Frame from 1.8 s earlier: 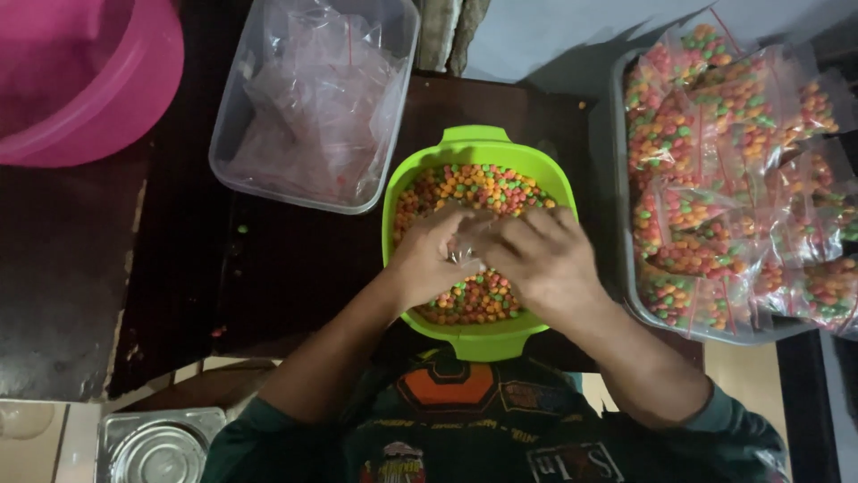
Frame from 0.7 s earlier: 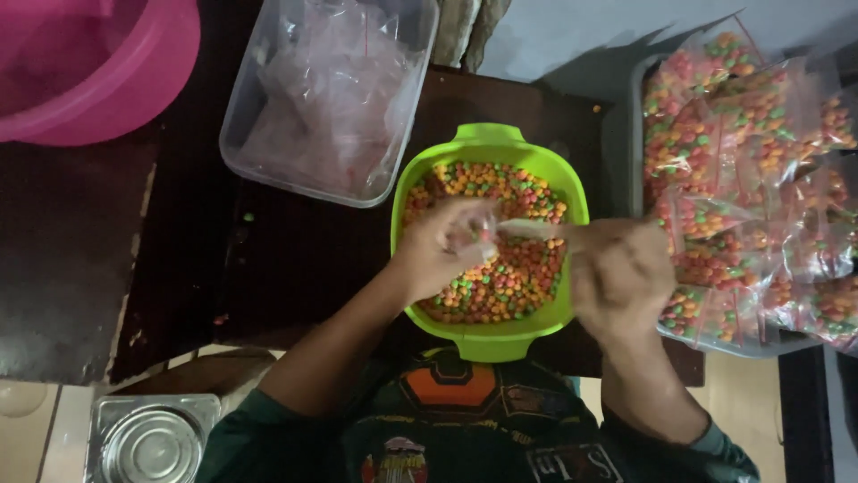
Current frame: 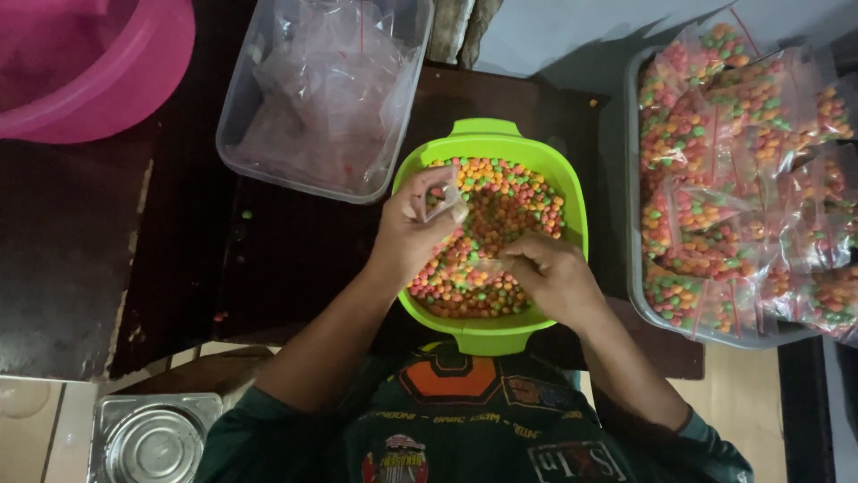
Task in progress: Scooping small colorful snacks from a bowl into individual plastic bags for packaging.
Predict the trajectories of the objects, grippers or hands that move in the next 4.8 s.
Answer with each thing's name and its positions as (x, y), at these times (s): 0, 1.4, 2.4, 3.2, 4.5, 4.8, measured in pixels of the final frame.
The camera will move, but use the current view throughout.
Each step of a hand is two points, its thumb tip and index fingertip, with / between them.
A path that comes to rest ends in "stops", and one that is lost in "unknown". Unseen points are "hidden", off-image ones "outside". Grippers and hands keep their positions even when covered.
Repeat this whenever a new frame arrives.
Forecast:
clear plastic spoon: (499, 264) (502, 221) (478, 273) (520, 256) (524, 232) (480, 268)
small clear zip bag: (440, 199) (475, 236) (438, 198) (466, 220) (456, 212) (447, 205)
left hand: (465, 212)/(455, 173) (499, 244)/(492, 197) (454, 203)/(450, 169) (494, 234)/(481, 181) (472, 224)/(463, 182) (461, 207)/(454, 169)
right hand: (508, 257)/(501, 251) (536, 217)/(510, 221) (494, 266)/(481, 268) (551, 241)/(541, 244) (555, 240)/(542, 231) (492, 261)/(491, 273)

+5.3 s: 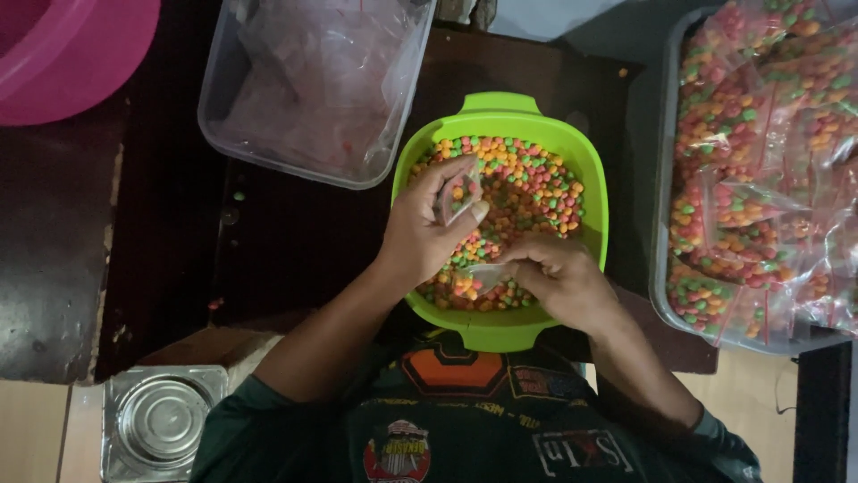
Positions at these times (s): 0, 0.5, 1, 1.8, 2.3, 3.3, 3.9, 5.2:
clear plastic spoon: (493, 274) (555, 230) (564, 222) (521, 260) (531, 219) (487, 281) stops
small clear zip bag: (459, 197) (491, 224) (477, 210) (472, 206) (489, 229) (491, 254) (504, 232) (498, 255)
left hand: (482, 208)/(472, 158) (504, 229)/(514, 178) (501, 234)/(497, 167) (500, 226)/(486, 162) (500, 237)/(510, 171) (494, 222)/(494, 222) (513, 260)/(503, 206) (497, 227)/(493, 232)
right hand: (510, 256)/(500, 256) (578, 229)/(577, 226) (611, 227)/(595, 219) (533, 259)/(527, 247) (571, 236)/(556, 236) (511, 227)/(508, 224) (537, 218)/(531, 228) (514, 235)/(514, 236)

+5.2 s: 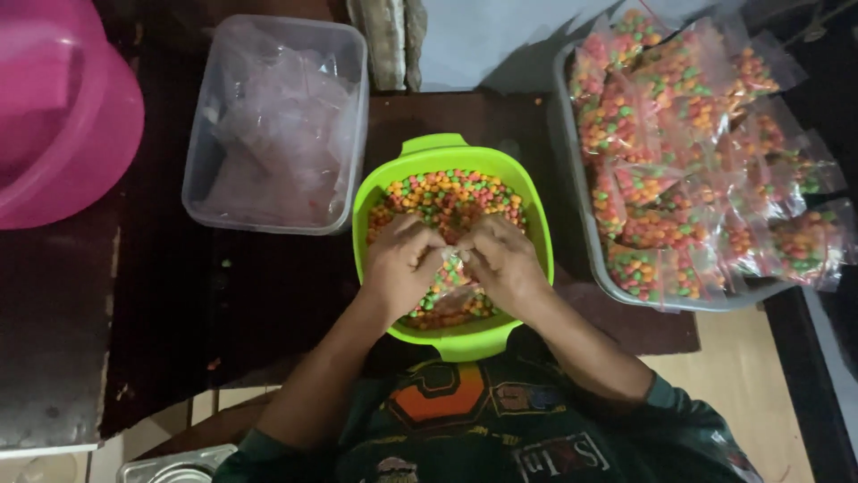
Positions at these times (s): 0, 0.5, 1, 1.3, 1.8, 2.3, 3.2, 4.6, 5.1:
small clear zip bag: (452, 268) (449, 268) (449, 268) (452, 267) (641, 231) (734, 159) hidden (681, 197) (681, 197)
left hand: (444, 244)/(441, 248) (441, 242)/(433, 242) (440, 241)/(434, 238) (438, 239)/(432, 246) (434, 250)/(431, 228) (455, 255)/(450, 236) (429, 245)/(428, 234) (311, 214)/(291, 164) (275, 159)/(270, 133)
right hand: (463, 248)/(462, 249) (463, 249)/(460, 247) (463, 243)/(457, 241) (469, 244)/(466, 242) (701, 222)/(685, 214) (764, 147)/(766, 151) (714, 188)/(718, 187) (468, 313)/(457, 303) (470, 313)/(460, 301)

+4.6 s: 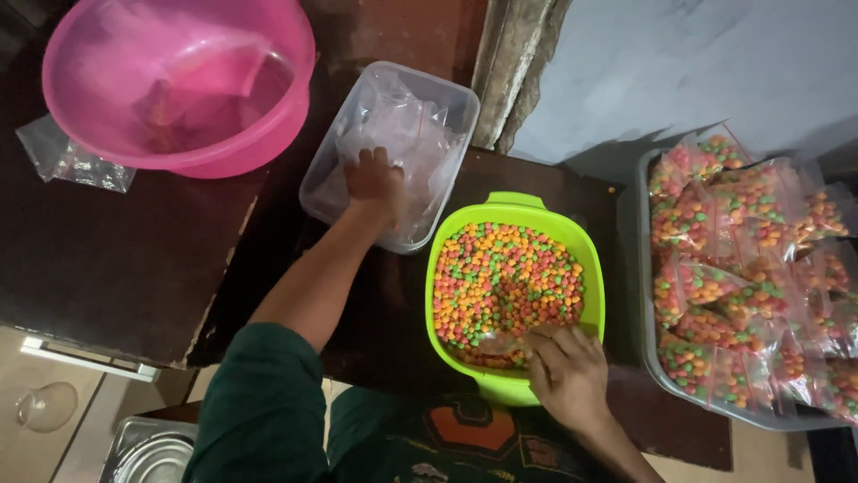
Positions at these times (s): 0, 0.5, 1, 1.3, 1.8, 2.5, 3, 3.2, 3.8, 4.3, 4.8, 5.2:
small clear zip bag: hidden hidden hidden (381, 135) (515, 269) (532, 275) (523, 281) (516, 292) (511, 292) (514, 299) stops
left hand: (399, 226)/(395, 180) (386, 172)/(386, 151) (389, 159)/(392, 141) (373, 141)/(366, 123) (490, 267)/(500, 260) (502, 276)/(499, 275) (515, 282)/(501, 234) (516, 294)/(517, 285) (508, 290)/(503, 288) (503, 289)/(517, 277) (509, 297)/(527, 264) (502, 306)/(532, 258)
right hand: (531, 348)/(521, 337) (534, 349)/(525, 336) (533, 347)/(524, 334) (531, 344)/(522, 333) (558, 306)/(575, 268) (559, 278)/(565, 282) (544, 287)/(543, 280) (529, 292)/(521, 284) (521, 294)/(519, 293) (520, 299)/(510, 300) (504, 322)/(505, 310) (501, 327)/(502, 317)

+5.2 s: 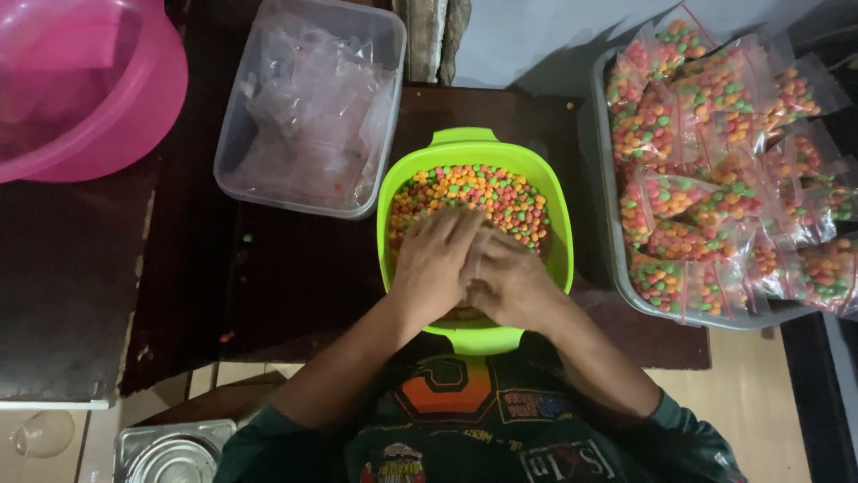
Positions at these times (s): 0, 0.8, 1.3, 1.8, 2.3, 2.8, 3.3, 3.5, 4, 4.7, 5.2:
clear plastic spoon: (474, 296) (474, 296) (474, 296) (472, 290) (485, 266) (484, 269) (490, 235) (489, 239) (487, 255) (498, 225) (500, 236)
small clear zip bag: (472, 262) (467, 258) (461, 250) (433, 226) (424, 229) (461, 456) (428, 244) (423, 234) (434, 236) (442, 244) (416, 225)
left hand: (464, 263)/(486, 208) (464, 266)/(483, 220) (466, 255)/(473, 221) (471, 243)/(448, 199) (455, 239)/(432, 196) (488, 394)/(507, 353) (456, 266)/(431, 220) (461, 244)/(427, 199) (463, 243)/(435, 206) (463, 255)/(443, 217) (451, 231)/(420, 198)
right hand: (463, 287)/(462, 277) (456, 284)/(456, 275) (460, 279)/(460, 259) (489, 284)/(486, 280) (496, 273)/(495, 271) (493, 275)/(492, 266) (514, 250)/(513, 237) (489, 253)/(488, 251) (503, 253)/(485, 250) (535, 231)/(513, 221) (471, 274)/(478, 270)

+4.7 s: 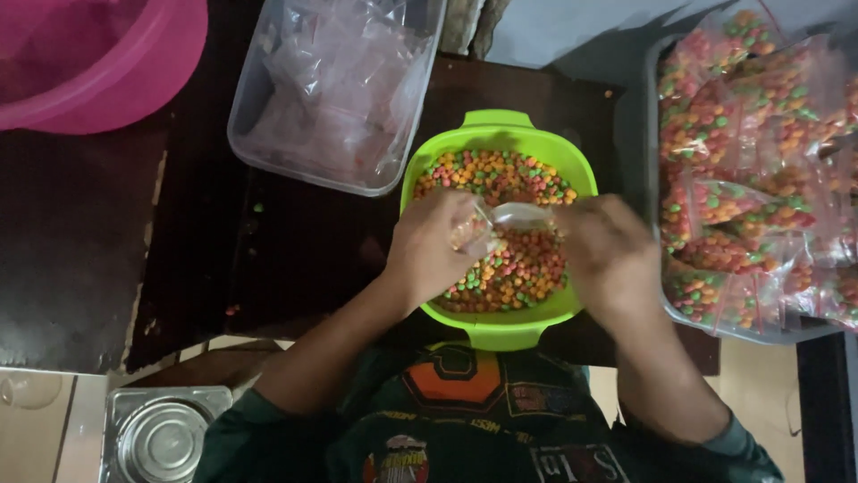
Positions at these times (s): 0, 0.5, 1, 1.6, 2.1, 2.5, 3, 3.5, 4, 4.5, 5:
clear plastic spoon: (534, 216) (535, 228) (536, 240) (523, 225) (516, 252) (511, 271) (520, 267) (505, 236) (529, 219) (501, 265) (535, 239)
small clear zip bag: (471, 231) (447, 210) (468, 225) (472, 237) (464, 226) (467, 228) (469, 232) (473, 239) (463, 228) (463, 230) (469, 233)
left hand: (491, 245)/(475, 202) (484, 219)/(454, 181) (485, 230)/(470, 204) (493, 239)/(477, 215) (490, 238)/(468, 196) (493, 239)/(470, 201) (493, 234)/(476, 205) (488, 246)/(478, 212) (475, 233)/(469, 204) (482, 233)/(469, 198) (488, 234)/(471, 211)
right hand: (573, 226)/(552, 214) (494, 264)/(502, 260) (554, 233)/(542, 229) (554, 240)/(534, 233) (517, 269)/(516, 272) (518, 254)/(513, 252) (533, 256)/(529, 252) (523, 235)/(515, 228) (556, 229)/(547, 222) (511, 259)/(505, 252) (556, 234)/(551, 233)

